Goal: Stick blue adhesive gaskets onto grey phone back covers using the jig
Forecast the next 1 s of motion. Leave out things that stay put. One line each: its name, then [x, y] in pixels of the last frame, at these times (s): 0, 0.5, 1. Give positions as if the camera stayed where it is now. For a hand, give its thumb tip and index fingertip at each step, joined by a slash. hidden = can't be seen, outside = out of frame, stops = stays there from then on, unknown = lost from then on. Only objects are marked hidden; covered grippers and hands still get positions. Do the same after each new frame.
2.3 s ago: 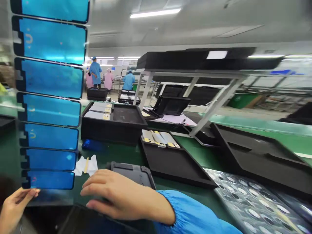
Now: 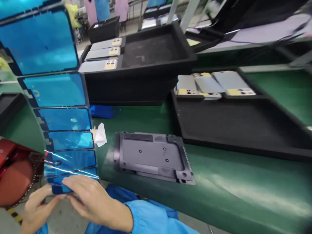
clear sheet of blue adhesive gaskets: [56, 101] [66, 95] [75, 138]
blue adhesive gasket: [73, 182] [100, 167] [165, 142]
left hand: [60, 196]/[56, 194] [52, 172]/[36, 159] [107, 160]/[111, 147]
right hand: [65, 196]/[59, 186] [97, 166]/[95, 154] [166, 143]/[202, 136]

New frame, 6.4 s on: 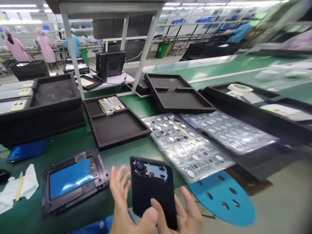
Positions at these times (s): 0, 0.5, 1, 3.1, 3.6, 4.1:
stack of phone back covers: hidden [146, 180] [137, 183] [140, 220] hidden hidden
left hand: [145, 205]/[111, 170] [150, 189]/[133, 165] [148, 187]/[137, 174] unknown

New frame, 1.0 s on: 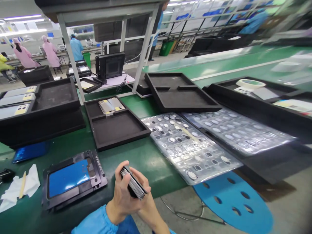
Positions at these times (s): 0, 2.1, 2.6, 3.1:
stack of phone back covers: [133, 183] [136, 220] hidden hidden
right hand: [129, 190]/[134, 170] outside unknown

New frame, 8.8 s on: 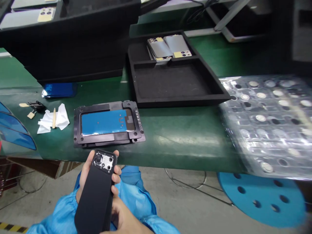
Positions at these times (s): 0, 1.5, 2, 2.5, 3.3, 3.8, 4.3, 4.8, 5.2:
stack of phone back covers: [97, 194] hidden hidden [84, 189] [88, 191] [91, 192] [90, 193] [89, 192] [93, 194]

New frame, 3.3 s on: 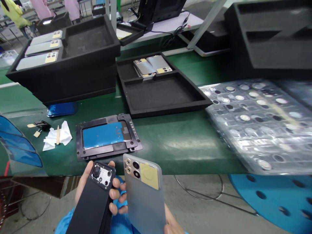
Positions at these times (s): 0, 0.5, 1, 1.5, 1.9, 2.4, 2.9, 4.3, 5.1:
stack of phone back covers: [94, 201] [96, 204] [96, 205] [95, 205] [98, 205] [106, 207] [110, 204] [100, 206] [96, 206]
grey phone back cover with yellow sticker: [145, 198] [146, 200] [146, 201] [146, 202] [144, 201] [139, 198] [131, 196] [154, 204] [158, 199]
left hand: [97, 164]/[111, 167] [97, 165]/[113, 169] [98, 164]/[112, 171] [98, 165]/[109, 178] [95, 165]/[112, 170] [90, 174]/[106, 164] [98, 176]/[96, 161] [89, 163]/[104, 161] [94, 163]/[108, 161]
right hand: outside/[128, 185] outside/[128, 186] outside/[129, 186] outside/[125, 190] outside/[126, 186] [155, 224]/[126, 180] [138, 219]/[124, 184] [193, 224]/[127, 197] [189, 231]/[125, 191]

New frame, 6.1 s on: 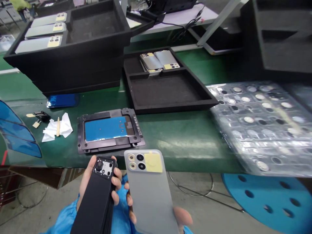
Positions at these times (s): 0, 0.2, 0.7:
stack of phone back covers: [96, 198] [96, 198] [110, 198]
grey phone back cover with yellow sticker: [150, 194] [150, 194] [141, 191]
left hand: [97, 156]/[111, 159] [98, 156]/[112, 160] [94, 163]/[111, 162]
right hand: [179, 220]/[122, 186] [179, 218]/[123, 186] [162, 216]/[124, 175]

